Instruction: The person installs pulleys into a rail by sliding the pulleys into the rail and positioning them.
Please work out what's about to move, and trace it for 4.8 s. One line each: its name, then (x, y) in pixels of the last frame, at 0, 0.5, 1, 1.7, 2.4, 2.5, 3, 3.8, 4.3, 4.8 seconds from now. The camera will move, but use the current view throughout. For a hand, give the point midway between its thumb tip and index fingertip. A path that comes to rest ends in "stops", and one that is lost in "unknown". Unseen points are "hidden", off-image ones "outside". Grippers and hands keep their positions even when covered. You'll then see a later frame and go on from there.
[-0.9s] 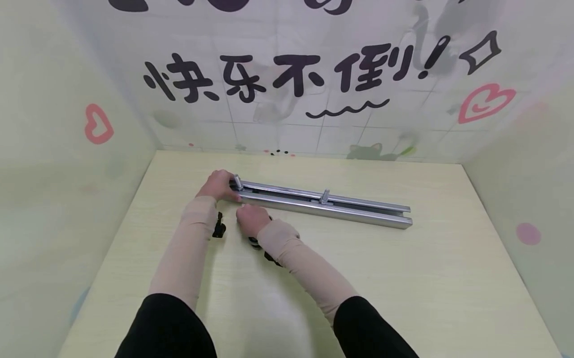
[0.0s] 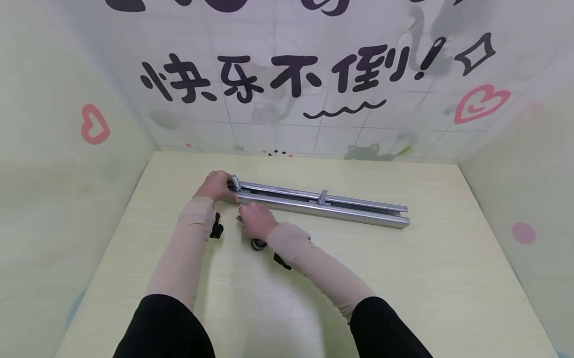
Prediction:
metal wheeled pulley with bolt: (257, 242) (262, 244) (267, 244) (268, 244) (267, 244) (267, 244) (269, 244) (301, 237) (323, 234) (346, 234)
right hand: (240, 224) (250, 227) (260, 234) (260, 234) (259, 234) (259, 234) (263, 233) (298, 228) (320, 224) (344, 223)

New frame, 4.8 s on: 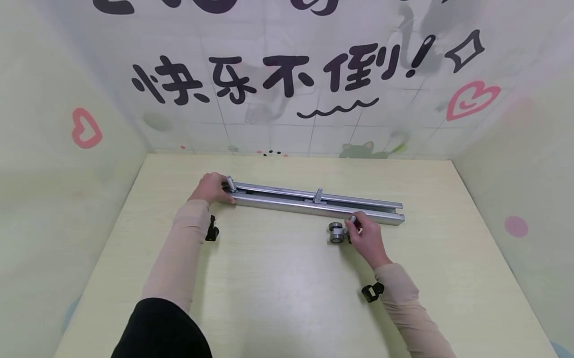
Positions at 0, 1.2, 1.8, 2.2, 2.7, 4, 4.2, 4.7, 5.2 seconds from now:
metal wheeled pulley with bolt: (341, 233) (394, 235) (414, 236) (419, 232) (420, 220) (405, 211) (403, 212) (398, 210) (393, 209)
right hand: (339, 221) (397, 224) (419, 225) (423, 222) (423, 210) (403, 202) (401, 202) (394, 202) (388, 202)

